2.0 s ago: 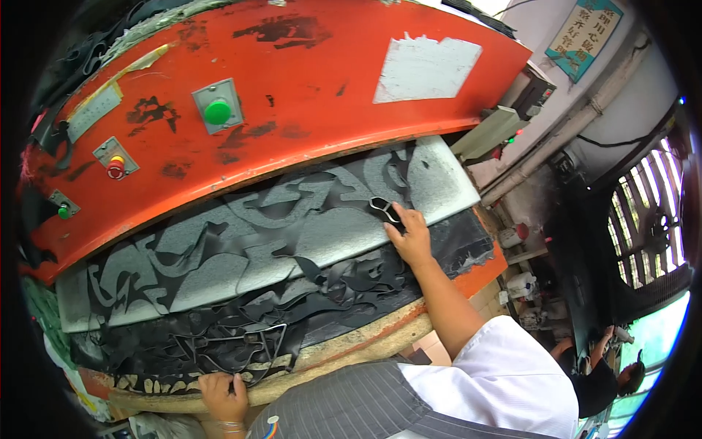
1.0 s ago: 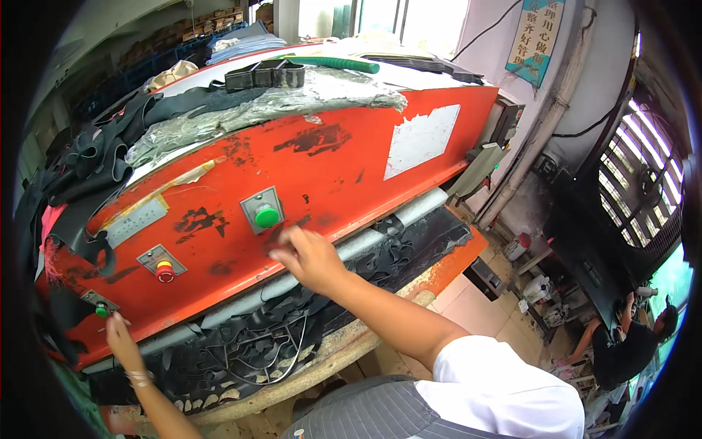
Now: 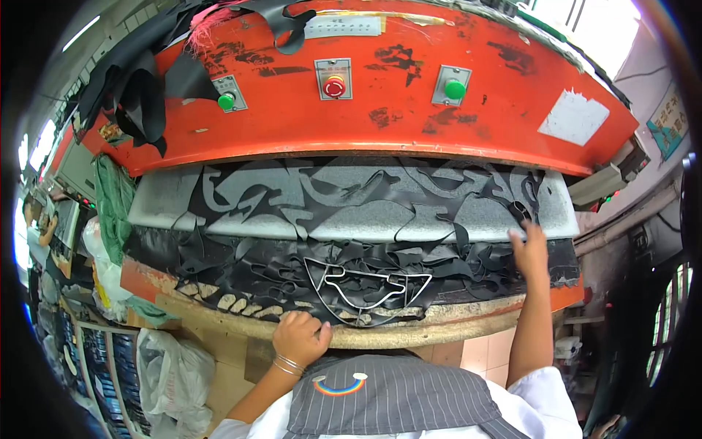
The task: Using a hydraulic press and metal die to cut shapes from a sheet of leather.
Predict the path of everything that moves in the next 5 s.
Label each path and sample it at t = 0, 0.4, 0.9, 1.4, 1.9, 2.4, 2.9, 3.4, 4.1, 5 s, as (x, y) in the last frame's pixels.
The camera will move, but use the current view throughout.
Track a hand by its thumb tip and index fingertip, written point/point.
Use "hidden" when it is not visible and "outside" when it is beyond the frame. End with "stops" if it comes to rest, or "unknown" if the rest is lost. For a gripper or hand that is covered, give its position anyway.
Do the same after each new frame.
small metal cutting die: (519, 213) (526, 206) (509, 173) (186, 200) (186, 194) (176, 203) hidden hidden (195, 178) hidden
left hand: (325, 325)/(316, 330) (330, 332)/(322, 331) (195, 201)/(195, 191) (196, 206)/(185, 183) (195, 205)/(192, 184) (212, 193)/(216, 185) (216, 230)/(220, 236) (205, 310)/(202, 309) (209, 282)/(209, 288) (234, 276)/(232, 269)
right hand: (506, 238)/(520, 230) (518, 206)/(530, 210) (490, 180)/(498, 168) (209, 199)/(191, 199) (205, 214)/(205, 193) (346, 148)/(380, 131) (499, 148)/(526, 153) (176, 229)/(180, 208) (194, 178)/(203, 176) (219, 256)/(238, 260)

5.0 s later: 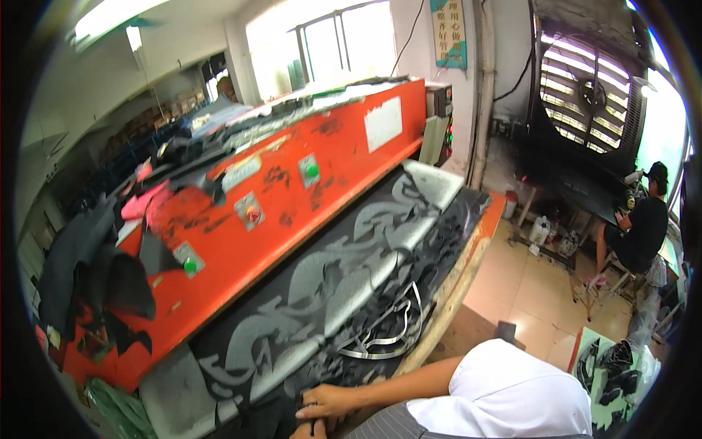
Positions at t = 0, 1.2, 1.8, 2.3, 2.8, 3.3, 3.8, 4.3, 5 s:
black leather sheet with cutouts: (318, 291) (318, 291) (318, 291) (318, 291) (333, 308) (338, 312) (333, 305) (334, 297) (342, 273)
left hand: (321, 426)/(313, 424) outside unknown

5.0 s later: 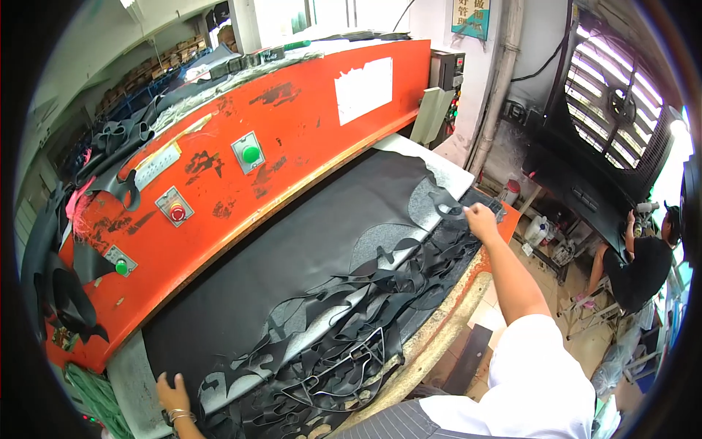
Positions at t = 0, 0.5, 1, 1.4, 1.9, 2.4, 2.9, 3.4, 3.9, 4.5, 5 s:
large arched metal cutting die: (346, 371) (346, 371) (346, 371) (357, 395) (287, 435) (179, 385) (189, 378) (192, 373) (187, 383) stops
black leather sheet with cutouts: (307, 269) (298, 307) stops
left hand: (180, 379)/(164, 375) outside/(230, 427) (230, 435)/(212, 423) (286, 394)/(276, 369) (193, 400)/(180, 383) (194, 408)/(182, 393) (181, 390)/(161, 374) (174, 378)/(158, 358) (165, 385)/(147, 369) (163, 388)/(167, 392) outside
right hand: (462, 209)/(469, 213) (465, 226)/(468, 201) (408, 367)/(389, 339) (372, 423)/(365, 400) outside/(306, 430) (193, 410)/(187, 400) (214, 388)/(192, 359) (219, 382)/(214, 361) (224, 390)/(211, 359) (316, 203)/(362, 170) outside

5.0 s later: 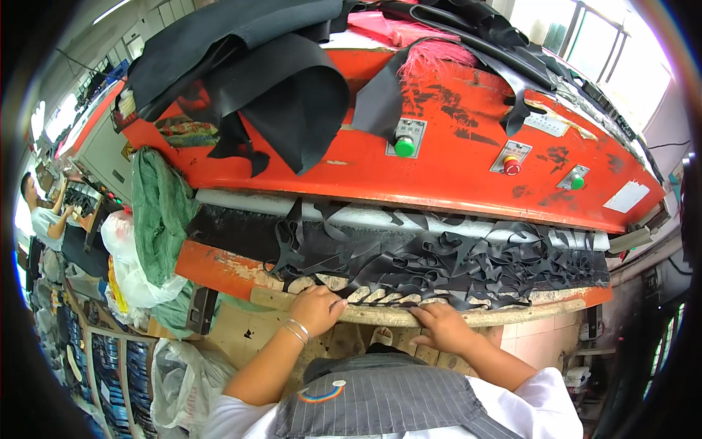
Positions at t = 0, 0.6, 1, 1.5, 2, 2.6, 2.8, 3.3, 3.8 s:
large arched metal cutting die: (354, 170) (354, 170) (348, 177) (383, 152) (383, 166) (386, 163) (388, 163) (405, 174) hidden
left hand: (345, 301)/(337, 301) (343, 276)/(336, 278) (335, 214)/(333, 199) (325, 193)/(322, 183) (333, 176)/(331, 171) (334, 171)/(332, 169) (334, 171)/(331, 169) (369, 157)/(366, 153) (380, 230)/(368, 235)
right hand: (418, 334)/(418, 309) (391, 247)/(389, 241) (324, 177)/(324, 175) (409, 148)/(414, 150) (413, 168)/(418, 163) (416, 198)/(427, 174) (416, 199)/(426, 176) (533, 163)/(541, 162) (498, 224)/(517, 209)

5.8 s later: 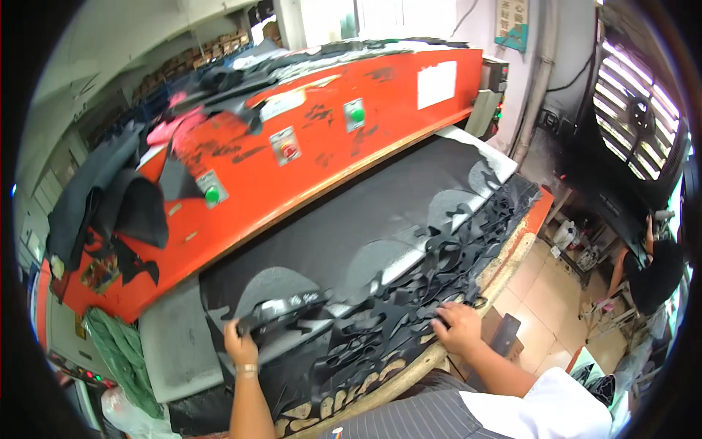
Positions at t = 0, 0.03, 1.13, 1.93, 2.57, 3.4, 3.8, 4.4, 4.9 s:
large arched metal cutting die: (281, 313) (283, 317) (465, 216) (462, 248) (479, 275) (467, 279) (442, 307) (353, 246) (332, 255)
curved black leather cutout: hidden hidden hidden hidden (457, 341) outside hidden hidden hidden
left hand: (241, 324)/(239, 314) (241, 336)/(238, 327) (466, 285)/(453, 266) (445, 277)/(448, 275) (418, 338)/(437, 342) unknown
right hand: (436, 323)/(441, 310) (434, 324)/(441, 308) (472, 272)/(466, 233) (467, 300)/(471, 264) (514, 293)/(488, 288) (487, 293)/(462, 286) (471, 323)/(449, 311) (374, 275)/(360, 253) (363, 264)/(352, 239)

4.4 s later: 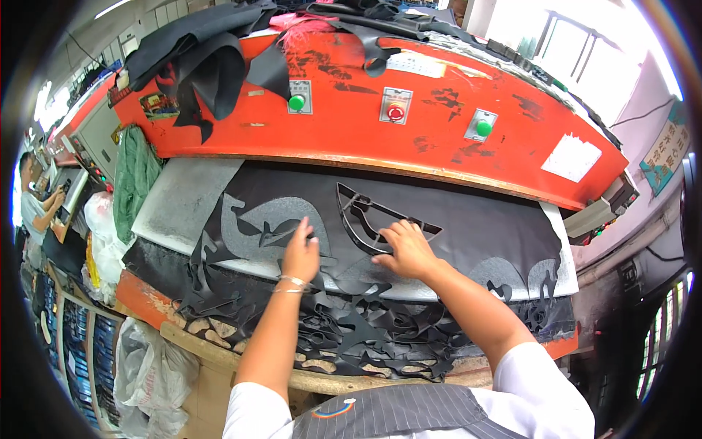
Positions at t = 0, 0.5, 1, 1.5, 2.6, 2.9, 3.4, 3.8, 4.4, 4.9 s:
large arched metal cutting die: (384, 223) (362, 215) (360, 216) (364, 224) (364, 224) (364, 224) (358, 202) (409, 214) (403, 209) (403, 206)
left hand: (314, 241)/(304, 219) (324, 237)/(312, 207) (325, 236)/(323, 227) (308, 217)/(308, 213) (355, 382)/(340, 378) (353, 372)/(334, 371) (341, 275)/(337, 254) (345, 231)/(342, 212) (344, 209)/(341, 205) (346, 204)/(342, 201)
right hand: (379, 262)/(385, 234) (381, 245)/(390, 216) (383, 247)/(394, 233) (409, 235)/(432, 210) (381, 394)/(383, 379) (388, 352)/(383, 341) (342, 203)/(344, 199) (435, 207)/(438, 204) (438, 245)/(447, 218) (439, 241)/(446, 219)

